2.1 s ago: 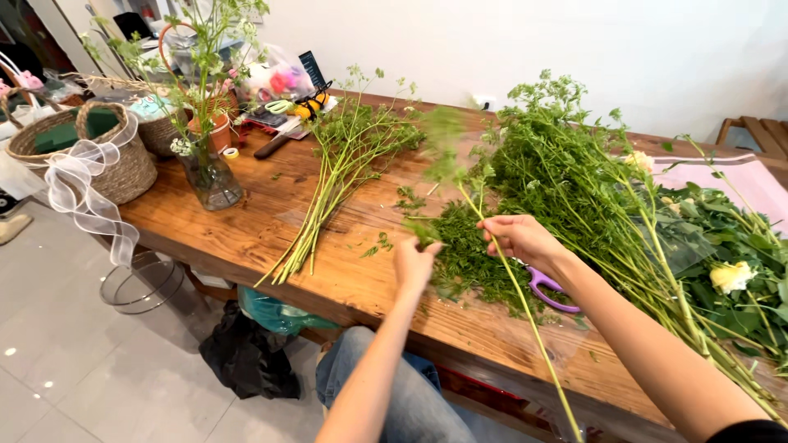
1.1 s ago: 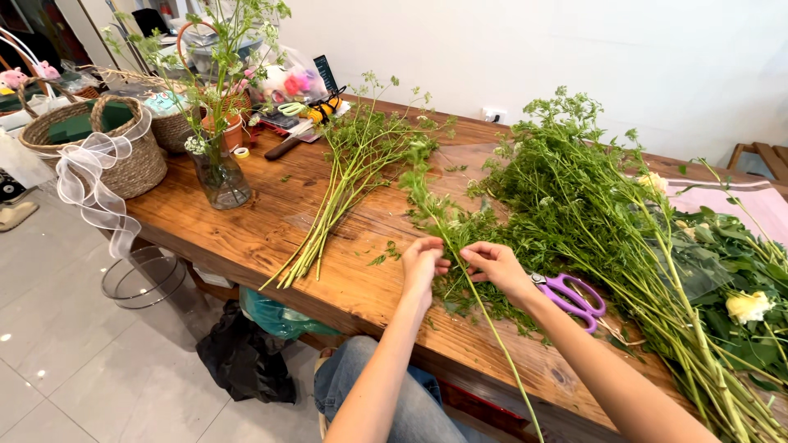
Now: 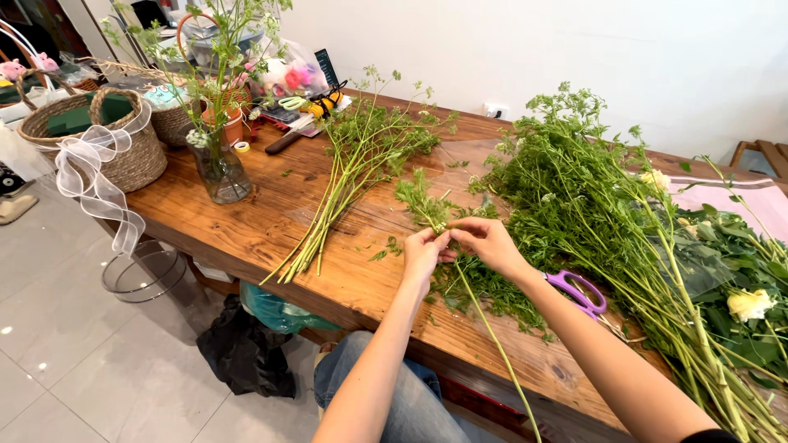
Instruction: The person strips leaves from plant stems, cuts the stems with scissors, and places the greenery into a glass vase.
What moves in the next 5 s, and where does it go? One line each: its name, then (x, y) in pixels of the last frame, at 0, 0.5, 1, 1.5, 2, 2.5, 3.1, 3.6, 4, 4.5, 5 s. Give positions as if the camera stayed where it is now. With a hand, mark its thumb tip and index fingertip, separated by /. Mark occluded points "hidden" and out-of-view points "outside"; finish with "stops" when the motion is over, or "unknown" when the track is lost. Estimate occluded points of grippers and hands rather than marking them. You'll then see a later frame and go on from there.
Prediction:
long green leafy stem with small white flowers: (459, 269) (465, 272) (468, 273) (466, 271) (460, 276) (464, 277) (467, 274) (470, 269) (481, 272) (490, 274) (479, 269)
left hand: (451, 231)/(453, 233) (453, 233)/(457, 238) (468, 240)/(464, 242) (462, 231)/(461, 233) (452, 231)/(455, 236) (463, 232)/(463, 236) (433, 224)/(441, 237) (453, 231)/(452, 233) (464, 237)/(461, 241) (468, 242)/(464, 250) (451, 227)/(451, 237)
right hand: (450, 231)/(448, 221) (459, 231)/(457, 234) (459, 227)/(457, 241) (472, 228)/(466, 227) (457, 252)/(454, 251) (450, 256)/(448, 247) (461, 251)/(460, 252) (480, 240)/(466, 241) (465, 244)/(465, 234) (476, 246)/(469, 236) (462, 240)/(458, 234)

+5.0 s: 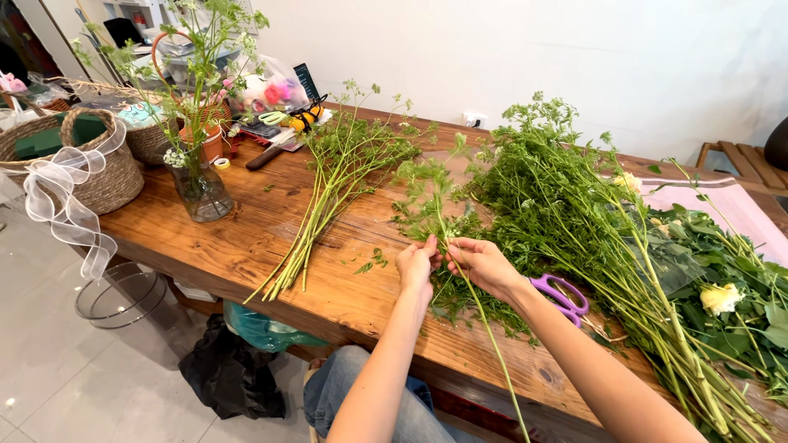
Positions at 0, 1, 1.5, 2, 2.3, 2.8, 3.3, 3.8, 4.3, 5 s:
long green leafy stem with small white flowers: (464, 276) (448, 279) (445, 276) (444, 272) (421, 265) (420, 267) (427, 268) (445, 269) (447, 266) (421, 259)
left hand: (435, 236)/(435, 246) (425, 229)/(430, 238) (420, 224)/(426, 232) (450, 244)/(444, 241) (425, 227)/(420, 227) (427, 227)/(425, 231) (434, 231)/(429, 230) (453, 237)/(450, 236) (454, 223)/(442, 217) (423, 211)/(420, 219)
right hand: (446, 247)/(442, 242) (446, 256)/(442, 254) (468, 259)/(466, 242) (446, 237)/(444, 227) (426, 226)/(422, 217) (428, 231)/(426, 235) (473, 224)/(465, 212) (456, 231)/(444, 217) (451, 231)/(448, 230) (451, 260)/(448, 261)

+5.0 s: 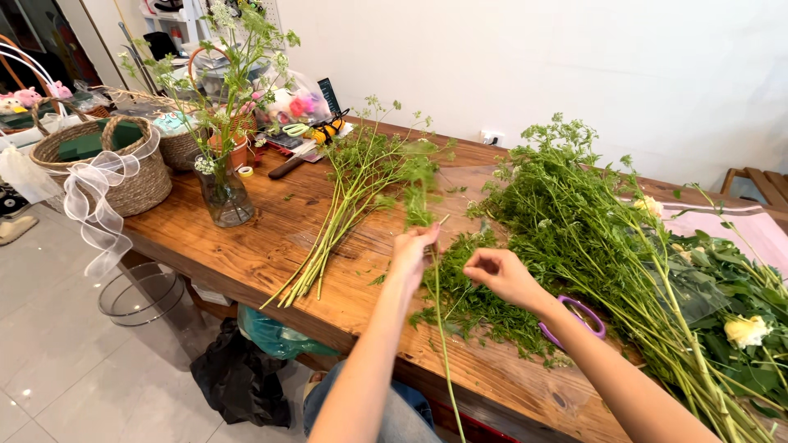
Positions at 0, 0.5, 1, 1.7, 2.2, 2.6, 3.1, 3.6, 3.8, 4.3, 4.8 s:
left hand: (441, 225)/(438, 233) (466, 233)/(461, 238) (475, 231)/(468, 230) (466, 241)/(461, 239) (468, 238)/(466, 237) (464, 237)/(465, 236) (456, 240)/(462, 231) (470, 247)/(468, 241) stops
right hand: (467, 275)/(465, 276) (457, 235)/(471, 222) (471, 219)/(467, 223) (477, 222)/(470, 214) (473, 228)/(468, 219) (482, 222)/(474, 222) (482, 223)/(470, 225) (483, 242)/(478, 234) (486, 230)/(478, 226) (477, 231)/(482, 230) (476, 244)/(472, 221)

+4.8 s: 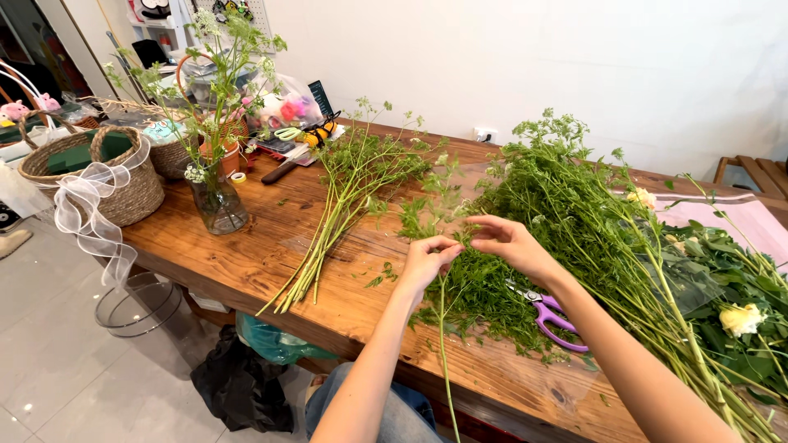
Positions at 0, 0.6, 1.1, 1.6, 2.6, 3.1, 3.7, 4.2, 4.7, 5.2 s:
long green leafy stem with small white flowers: (442, 282) (445, 281) (455, 274) (470, 259) (461, 241) (459, 157) (500, 291) (502, 308) (517, 296) (496, 277)
left hand: (461, 249)/(460, 245) (464, 245)/(463, 243) (477, 237)/(477, 233) (412, 207)/(416, 215) (466, 193)/(465, 194) (450, 129)/(458, 121) (438, 265)/(441, 265) (444, 285)/(445, 286) (463, 261)/(458, 260) (451, 254)/(444, 251)
right hand: (469, 243)/(463, 219) (473, 230)/(471, 224) (456, 270)/(441, 279) (474, 234)/(466, 239) (460, 174)/(454, 188) (430, 100)/(427, 101) (431, 256)/(433, 252) (440, 277)/(443, 282) (459, 252)/(456, 258) (476, 231)/(476, 221)

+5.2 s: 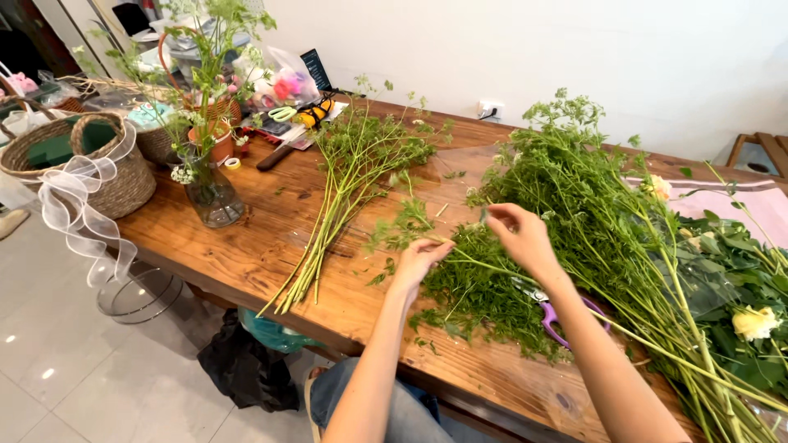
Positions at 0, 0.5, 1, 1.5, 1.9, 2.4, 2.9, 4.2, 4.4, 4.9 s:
long green leafy stem with small white flowers: (502, 271) (509, 259) (505, 258) (500, 256) (505, 257) (506, 258) (508, 257) stops
left hand: (456, 247)/(449, 242) (419, 228)/(415, 232) (443, 207)/(439, 209) (440, 212)/(444, 211) (400, 183)/(399, 182) (448, 198)/(446, 193) (447, 191)/(442, 189) (432, 187)/(434, 191) (419, 180)/(416, 176) (452, 200)/(442, 204)
right hand: (482, 224)/(483, 212) (455, 220)/(454, 219) (447, 223)/(444, 220) (446, 219)/(443, 219) (454, 225)/(453, 224) (450, 223)/(446, 222) (455, 213)/(448, 214) (453, 216)/(452, 214) (463, 219)/(460, 217) (460, 225)/(455, 220)

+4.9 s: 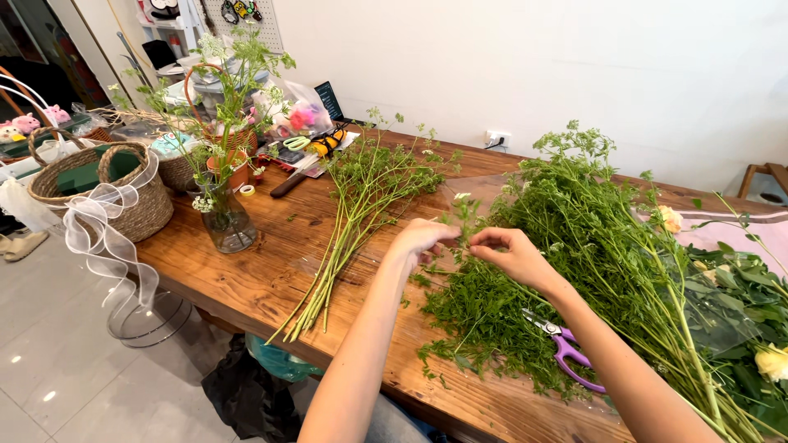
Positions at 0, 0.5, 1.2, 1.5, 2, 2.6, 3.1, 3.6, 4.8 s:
left hand: (463, 231)/(452, 234) (442, 216)/(436, 208) (477, 231)/(473, 225) (478, 227)/(476, 222) (468, 236)/(467, 239) (473, 220)/(470, 209) (442, 199)/(444, 203) (452, 202)/(454, 207) (454, 230)/(442, 216)
right hand: (471, 256)/(466, 251) (472, 257)/(468, 253) (473, 224)/(482, 182) (472, 216)/(467, 213) (503, 200)/(496, 194) (462, 231)/(461, 226) (473, 228)/(469, 226) (478, 229)/(474, 230) (467, 240)/(459, 245)

